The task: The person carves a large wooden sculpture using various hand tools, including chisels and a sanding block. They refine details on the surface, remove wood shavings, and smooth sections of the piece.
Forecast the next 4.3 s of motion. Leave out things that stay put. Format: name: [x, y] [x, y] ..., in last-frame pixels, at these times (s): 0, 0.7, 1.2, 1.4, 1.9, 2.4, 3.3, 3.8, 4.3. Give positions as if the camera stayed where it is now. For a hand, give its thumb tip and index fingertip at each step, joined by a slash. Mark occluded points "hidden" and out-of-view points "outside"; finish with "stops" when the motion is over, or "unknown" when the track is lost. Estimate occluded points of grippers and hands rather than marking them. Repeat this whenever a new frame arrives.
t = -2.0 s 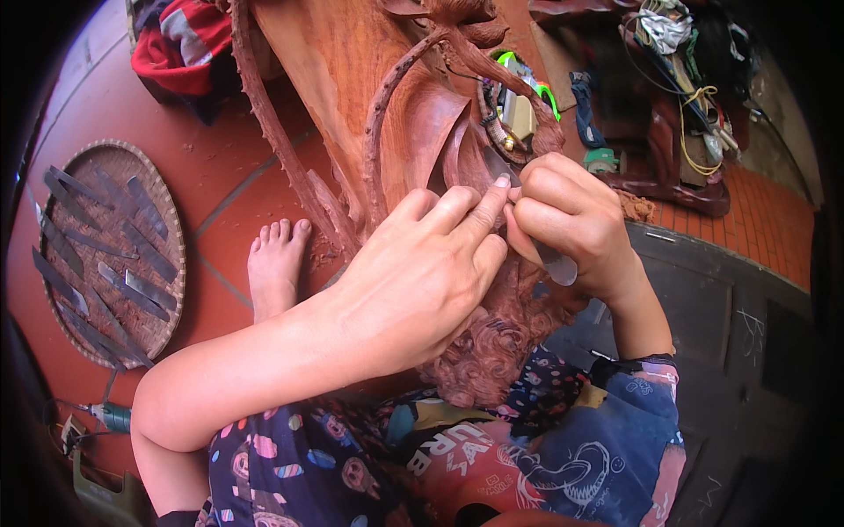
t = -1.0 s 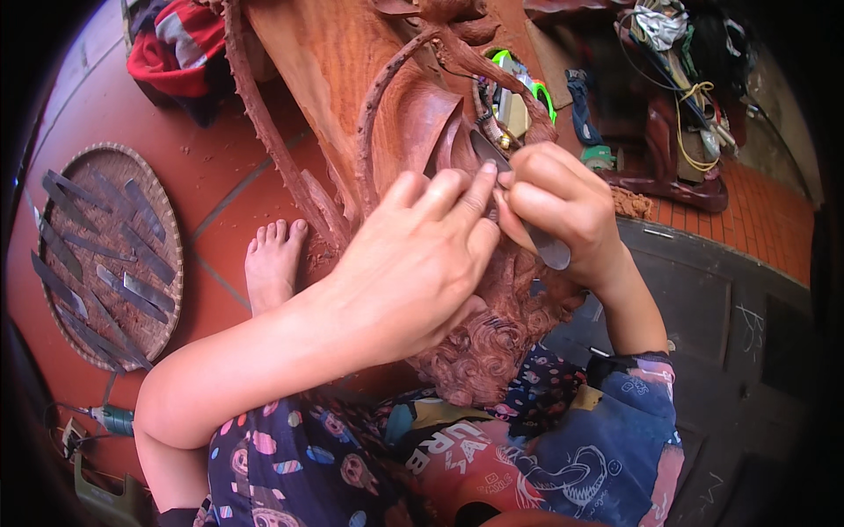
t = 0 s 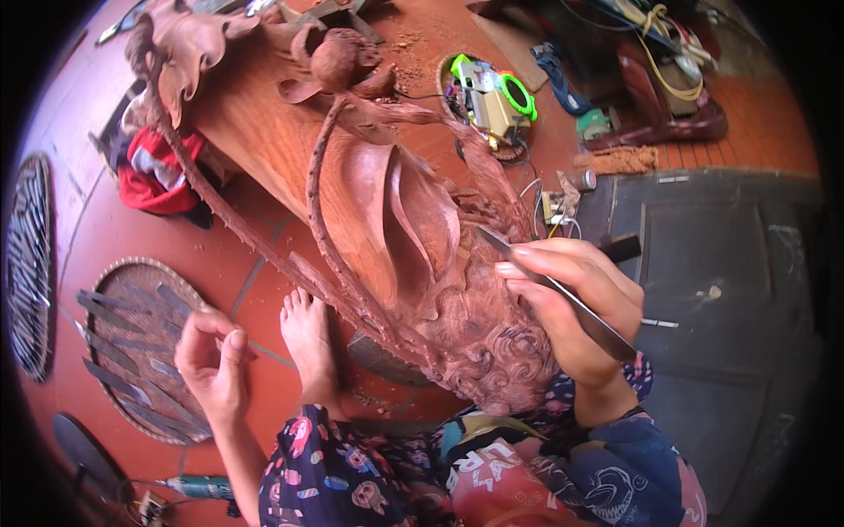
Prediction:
flat metal scraper blade: [554, 290] [473, 220] [501, 222] [483, 217] [506, 224] [502, 220] [507, 209] [509, 199] [513, 206]
left hand: [254, 328]/[246, 337] [325, 324]/[317, 327] stops
right hand: [534, 277]/[534, 243] [461, 207]/[472, 200] [467, 202]/[477, 197] [462, 201]/[472, 201] [470, 196]/[481, 200] [467, 202]/[479, 202] [475, 203]/[480, 189] [479, 196]/[486, 183] [474, 199]/[488, 187]

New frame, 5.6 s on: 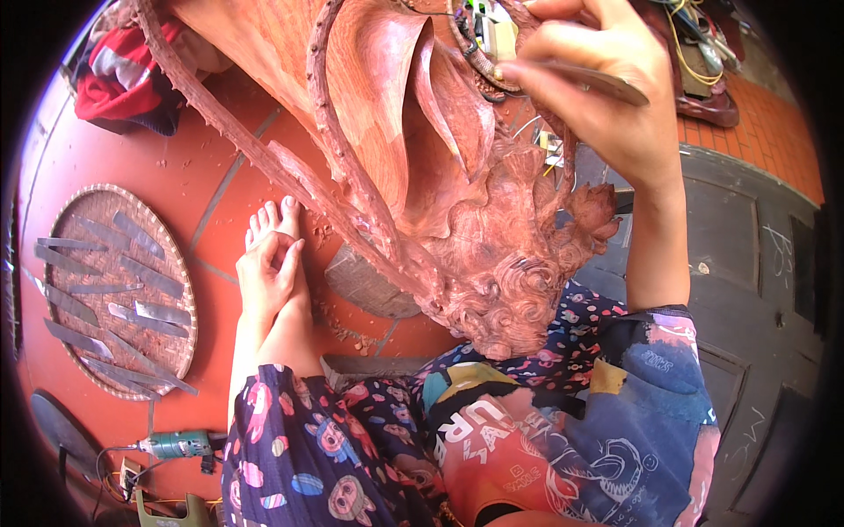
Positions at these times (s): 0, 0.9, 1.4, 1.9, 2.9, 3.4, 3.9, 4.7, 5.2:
flat metal scraper blade: [570, 74] [539, 105] [560, 94] [543, 125] [538, 136] [566, 175] [528, 134] [522, 101] [532, 90]
right hand: [513, 81]/[534, 62] [504, 94]/[515, 74] [509, 85]/[517, 68] [500, 100]/[520, 95] [511, 108]/[518, 98] [532, 153]/[550, 150] [505, 117]/[524, 113] [486, 85]/[492, 76] [488, 77]/[482, 63]

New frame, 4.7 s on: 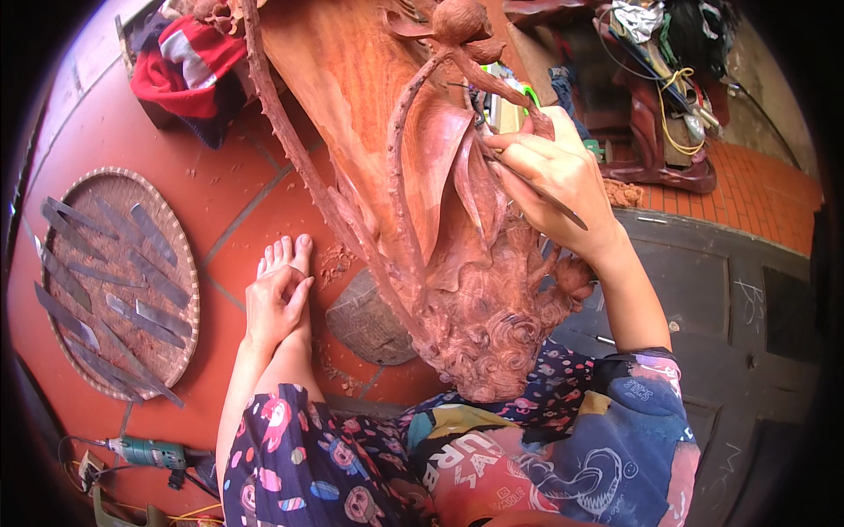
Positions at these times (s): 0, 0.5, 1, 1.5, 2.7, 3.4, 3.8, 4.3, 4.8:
flat metal scraper blade: [530, 186] [539, 177] [539, 172] [543, 177] [532, 187] [619, 215] [611, 234] [552, 219] [546, 206]
left hand: [307, 282]/[299, 284] [307, 281]/[300, 283] [307, 281]/[299, 283] [307, 283]/[300, 284] [526, 354]/[557, 202] [411, 422]/[455, 355] [297, 329]/[298, 309] [303, 286]/[299, 274] [305, 280]/[301, 274]
right hand: [504, 169]/[511, 163] [506, 163]/[503, 151] [502, 161]/[503, 148] [506, 160]/[508, 151] [512, 175]/[522, 159] [579, 201]/[588, 190] [573, 232]/[592, 215] [541, 210]/[542, 192] [529, 200]/[528, 184]

